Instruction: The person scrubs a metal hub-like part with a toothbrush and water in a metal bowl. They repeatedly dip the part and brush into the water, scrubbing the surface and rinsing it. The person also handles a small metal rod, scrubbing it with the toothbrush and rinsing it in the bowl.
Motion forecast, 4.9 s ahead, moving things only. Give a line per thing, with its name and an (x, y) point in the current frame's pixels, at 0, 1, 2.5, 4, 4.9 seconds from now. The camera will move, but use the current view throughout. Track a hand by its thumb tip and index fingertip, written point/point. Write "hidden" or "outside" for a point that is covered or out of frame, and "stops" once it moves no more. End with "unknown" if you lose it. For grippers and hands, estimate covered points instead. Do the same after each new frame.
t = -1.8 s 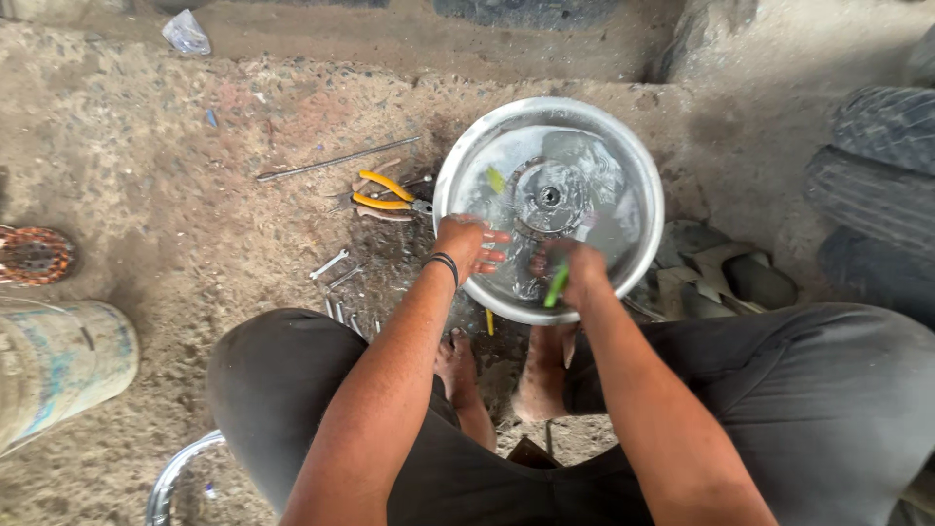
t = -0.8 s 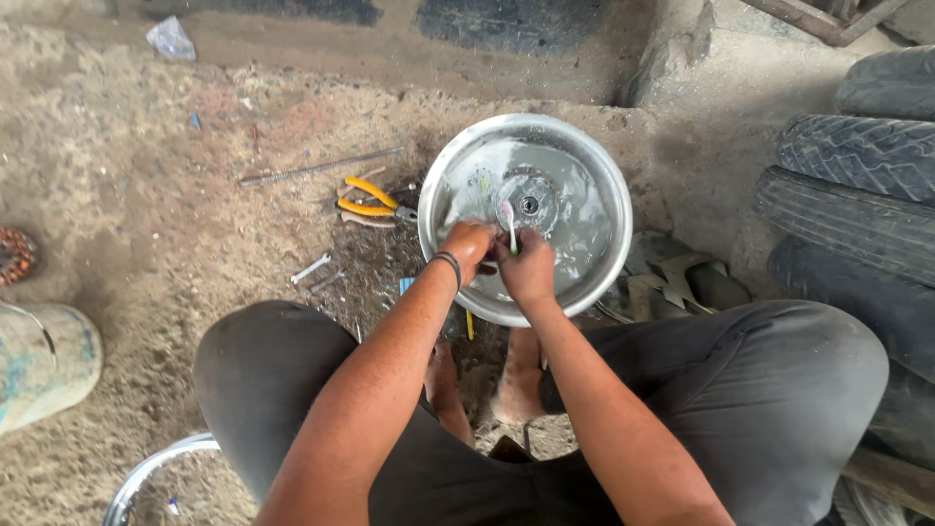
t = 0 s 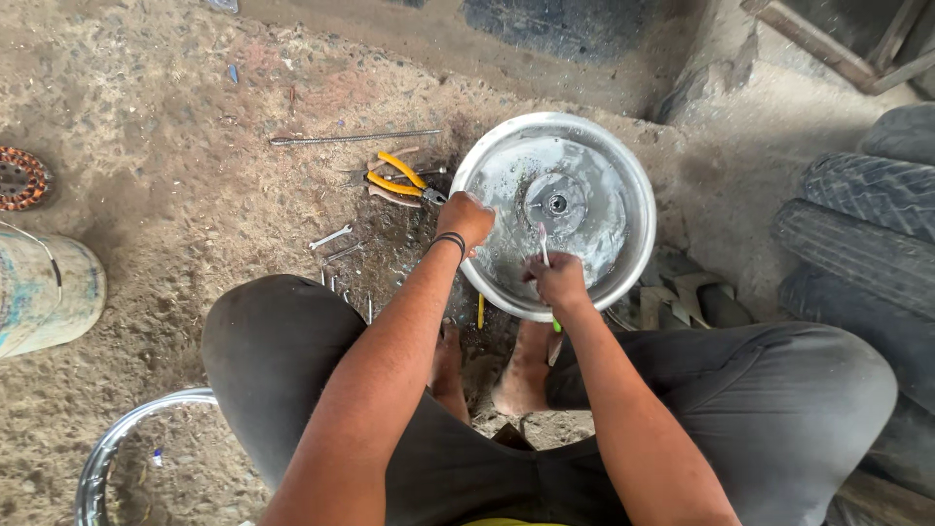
green and white toothbrush: (548, 272) (561, 252) (580, 240) (478, 314) (572, 243)
thin metal spoke: hidden hidden (519, 179) (469, 126) (541, 213)
left hand: (488, 214)/(486, 216) (395, 250)/(374, 248) (528, 180)/(531, 177) (476, 124)/(465, 149) (537, 220)/(529, 223)
right hand: (531, 264)/(526, 272) (542, 258)/(564, 252) (574, 234)/(559, 234) (467, 322)/(472, 294) (584, 243)/(592, 236)

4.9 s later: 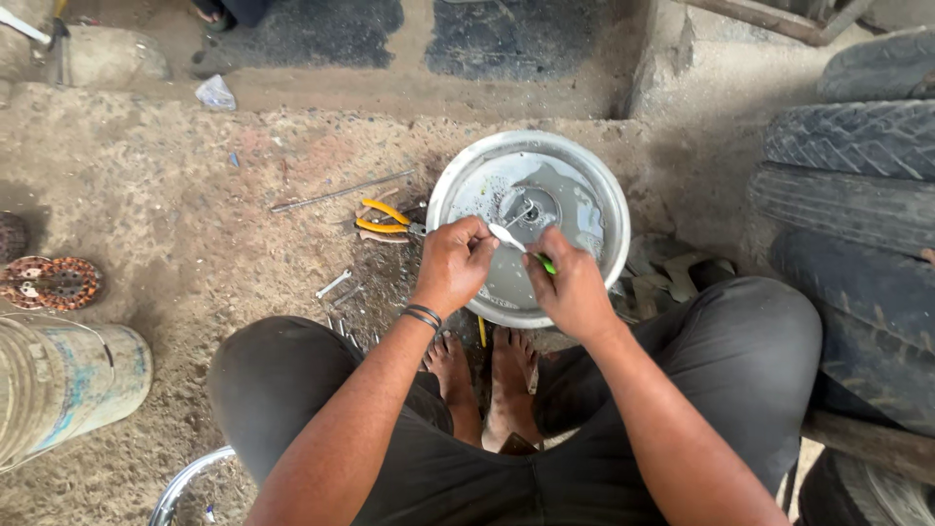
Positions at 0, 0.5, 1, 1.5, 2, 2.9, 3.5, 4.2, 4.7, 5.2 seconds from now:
green and white toothbrush: (529, 254) (528, 260) (528, 260) (528, 259) (539, 256) (538, 254) (528, 261) (550, 241) (548, 238) (548, 248)
left hand: (495, 238)/(489, 242) (492, 240)/(485, 244) (492, 236)/(488, 243) (498, 239)/(489, 245) (496, 242)/(489, 246) (497, 236)/(500, 247) (497, 239)/(503, 256) (501, 237)/(503, 256) (496, 241)/(492, 249) (507, 246)/(497, 250)
right hand: (541, 254)/(545, 245) (532, 258)/(542, 259) (532, 256)/(539, 258) (533, 258)/(538, 259) (532, 259)/(541, 264) (538, 251)/(547, 255) (538, 253)/(536, 254) (543, 258)/(545, 260) (542, 251)/(541, 252) (549, 251)/(548, 247)

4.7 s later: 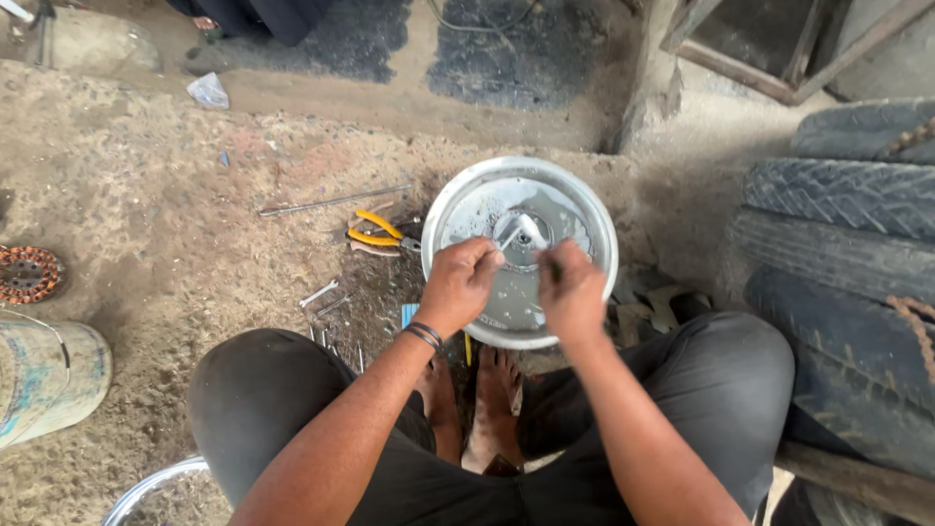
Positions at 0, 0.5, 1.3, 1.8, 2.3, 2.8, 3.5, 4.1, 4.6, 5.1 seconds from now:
green and white toothbrush: (548, 257) (546, 266) (539, 263) (540, 273) (530, 279) (528, 278) (557, 262) (539, 262) (510, 259) (519, 270)
thin metal spoke: (503, 247) (514, 244) (498, 246) (507, 252) (502, 245) (504, 245) (508, 244) (499, 243) (491, 248) (485, 285)
left hand: (497, 259)/(492, 267) (508, 264)/(498, 267) (488, 260)/(484, 261) (487, 265)/(489, 264) (497, 256)/(486, 263) (498, 251)/(501, 270) (498, 251)/(505, 272) (495, 249)/(502, 239) (494, 250)/(503, 242) (498, 251)/(520, 237)
right hand: (541, 270)/(540, 271) (547, 270)/(546, 265) (531, 270)/(534, 269) (529, 273)/(537, 273) (525, 273)/(533, 278) (528, 275)/(537, 282) (553, 253)/(564, 256) (537, 280)/(531, 271) (515, 275)/(521, 272) (520, 279)/(528, 281)

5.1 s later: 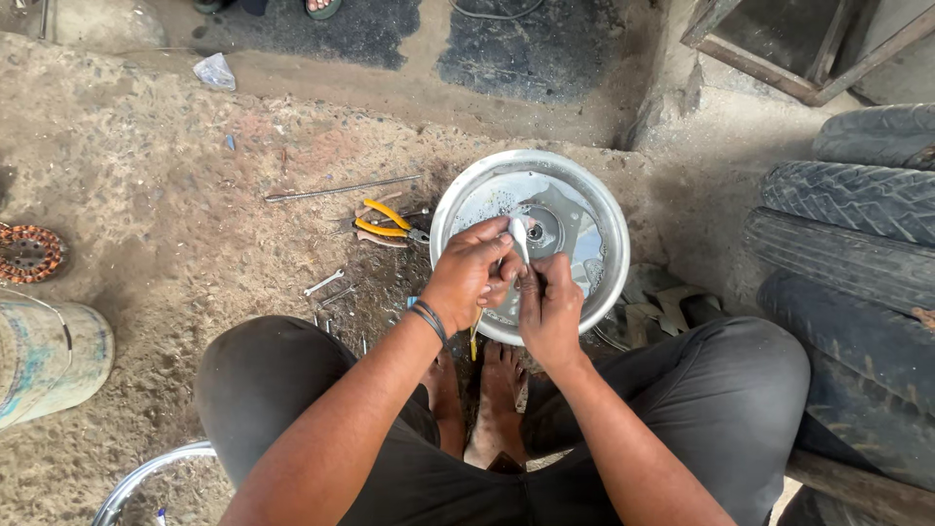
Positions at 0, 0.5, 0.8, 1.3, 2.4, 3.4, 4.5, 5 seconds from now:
green and white toothbrush: (527, 263) (539, 252) (539, 250) (547, 263) (543, 260) (546, 256) (538, 268) (543, 269)
thin metal spoke: (492, 278) (499, 282) (498, 282) (494, 265) (511, 257) (501, 250) (519, 234) (521, 236)
left hand: (507, 243)/(529, 229) (516, 245)/(533, 242) (517, 246)/(534, 242) (511, 245)/(520, 227) (522, 252)/(531, 248) (506, 247)/(506, 257) (514, 251)/(500, 262) (509, 246)/(488, 253)
right hand: (528, 272)/(536, 275) (537, 266)/(542, 275) (537, 268)/(542, 276) (545, 273)/(554, 281) (539, 270)/(548, 280) (543, 260)/(555, 268) (548, 262)/(553, 272) (551, 260)/(555, 267)

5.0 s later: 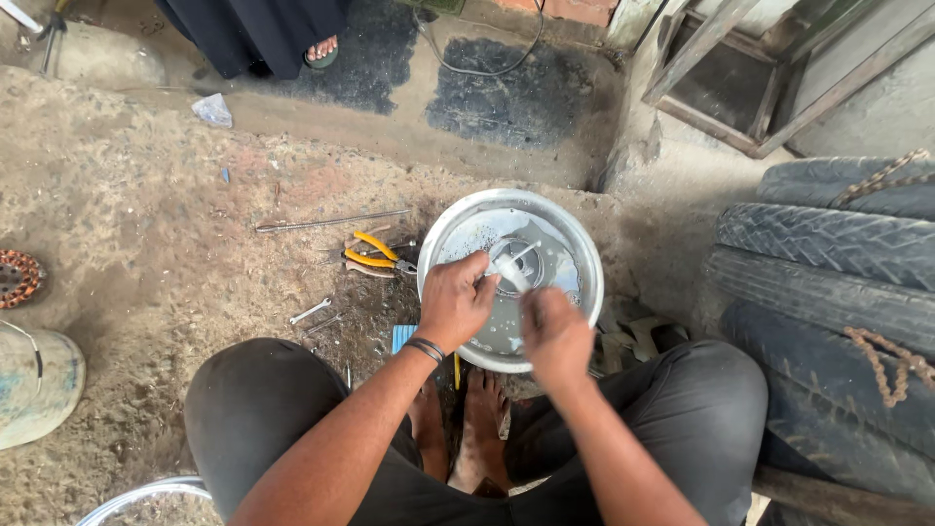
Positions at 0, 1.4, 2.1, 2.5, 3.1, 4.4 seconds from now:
green and white toothbrush: (529, 295) (554, 271) (545, 284) (541, 283) (556, 266) (559, 256)
thin metal spoke: (508, 263) (497, 254) (514, 243) (514, 242) (506, 249) (505, 245)
right hand: (536, 287)/(539, 292) (555, 275)/(546, 269) (537, 291)/(534, 273) (544, 273)/(544, 269) (544, 272)/(545, 267) (552, 257)/(554, 260)

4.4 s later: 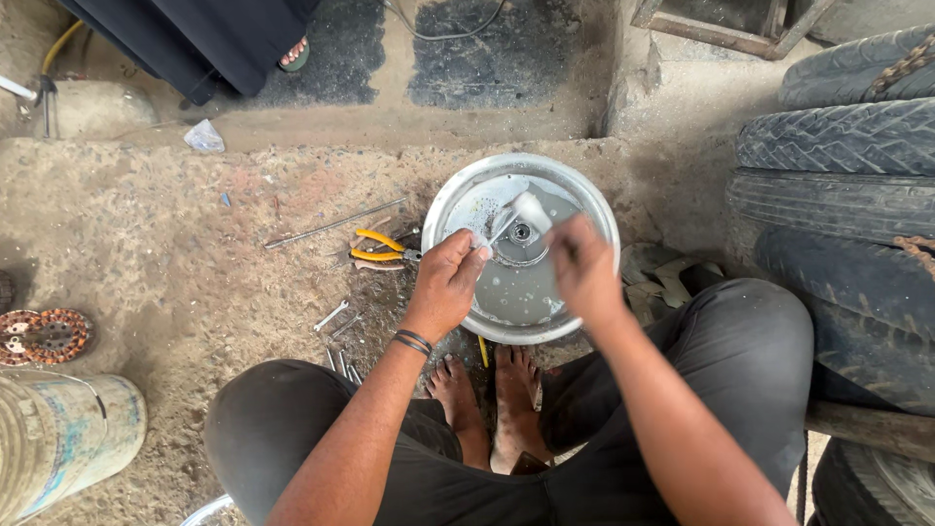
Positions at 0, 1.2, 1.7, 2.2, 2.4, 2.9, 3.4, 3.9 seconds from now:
green and white toothbrush: (555, 238) (463, 362) (483, 326) (505, 285) (538, 252) (565, 239) (555, 243) (533, 251)
thin metal spoke: (495, 237) (439, 204) (433, 174) (456, 190) (470, 214) (506, 232) (509, 222) (507, 219)
left hand: (485, 251)/(473, 262) (433, 219)/(423, 226) (426, 202)/(419, 221) (440, 219)/(434, 233) (453, 233)/(453, 241) (489, 247)/(484, 258) stops
right hand: (549, 240)/(551, 243) (464, 367)/(462, 352) (450, 353)/(455, 344) (505, 288)/(509, 284) (537, 257)/(536, 252) (564, 242)/(560, 242) (556, 239)/(551, 246) (536, 263)/(537, 259)

